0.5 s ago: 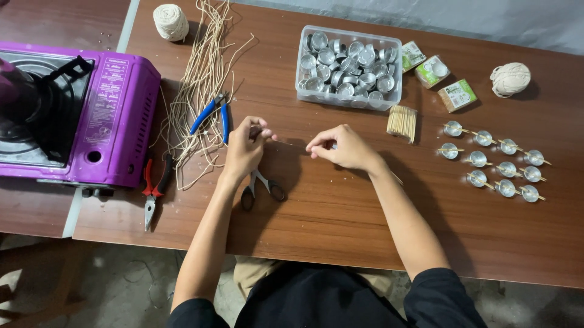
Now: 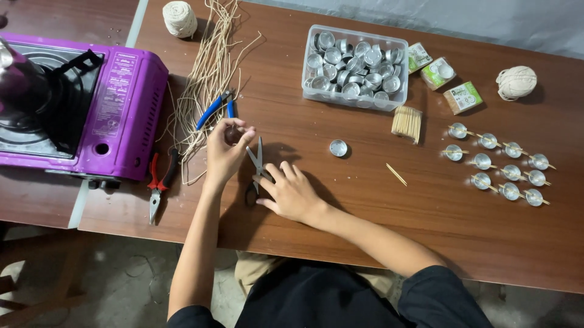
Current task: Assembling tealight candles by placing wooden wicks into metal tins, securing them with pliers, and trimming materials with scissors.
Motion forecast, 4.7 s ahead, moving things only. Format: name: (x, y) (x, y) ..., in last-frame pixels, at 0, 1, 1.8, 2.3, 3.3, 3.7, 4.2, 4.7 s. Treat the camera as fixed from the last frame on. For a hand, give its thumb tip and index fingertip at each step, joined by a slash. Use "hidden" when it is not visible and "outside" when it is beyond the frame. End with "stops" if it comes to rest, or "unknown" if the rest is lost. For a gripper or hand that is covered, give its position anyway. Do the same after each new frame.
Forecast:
black-handled scissors: (259, 174) (295, 176) (293, 177) (289, 174) (227, 180) stops
blue-handled cutting pliers: (222, 106) (222, 106) (222, 106) (222, 106) (222, 106) (224, 105) (323, 134) (377, 158)
small coil of thin wire: (234, 136) (235, 140) (260, 143) (267, 139) (267, 139) (267, 139) (267, 139) (273, 134)
left hand: (253, 131)/(244, 124) (251, 133)/(245, 128) (254, 139)/(252, 130) (308, 206)/(281, 171) (244, 195)/(217, 169) (238, 130)/(205, 114) (333, 168)/(311, 133) (307, 162)/(308, 145)
right hand: (258, 202)/(261, 179) (297, 188)/(295, 166) (301, 200)/(305, 187) (310, 169)/(312, 156) (319, 159)/(319, 157) (321, 157)/(324, 149) (345, 144)/(322, 131) (393, 152)/(361, 145)

